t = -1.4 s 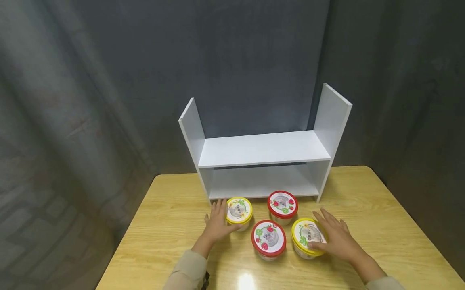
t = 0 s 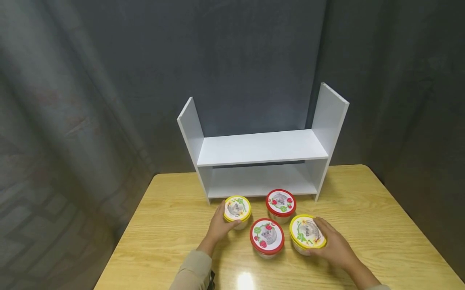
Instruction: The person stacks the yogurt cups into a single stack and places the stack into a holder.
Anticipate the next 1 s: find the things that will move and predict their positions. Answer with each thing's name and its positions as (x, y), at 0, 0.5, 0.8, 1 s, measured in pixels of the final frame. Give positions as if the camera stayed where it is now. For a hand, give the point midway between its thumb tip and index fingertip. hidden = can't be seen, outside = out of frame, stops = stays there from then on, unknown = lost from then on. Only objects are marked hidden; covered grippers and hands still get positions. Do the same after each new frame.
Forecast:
yogurt cup with yellow lid: (307, 235) (311, 221) (303, 210) (295, 207)
right hand: (314, 237) (320, 223) (310, 210) (302, 208)

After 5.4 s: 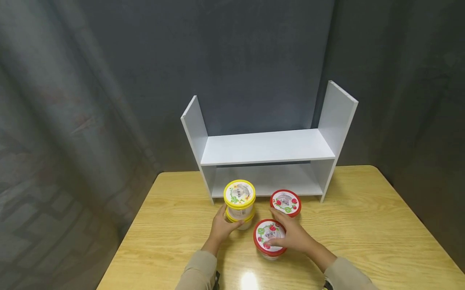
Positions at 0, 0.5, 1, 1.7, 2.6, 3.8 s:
yogurt cup with red lid: (271, 239) (271, 239) (271, 240) (270, 241) (275, 228) (262, 185)
right hand: (271, 227) (277, 238) (280, 242) (278, 242) (284, 228) (272, 183)

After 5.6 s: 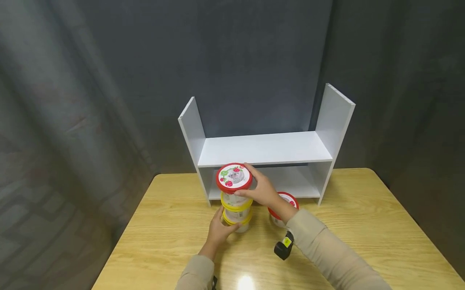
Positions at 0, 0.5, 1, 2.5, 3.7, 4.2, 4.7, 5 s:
yogurt cup with red lid: (283, 209) (283, 209) (283, 209) (282, 209) (278, 194) (275, 179) (269, 157) (258, 153)
right hand: (242, 178) (256, 184) (275, 194) (289, 210) (289, 192) (287, 175) (281, 150) (269, 145)

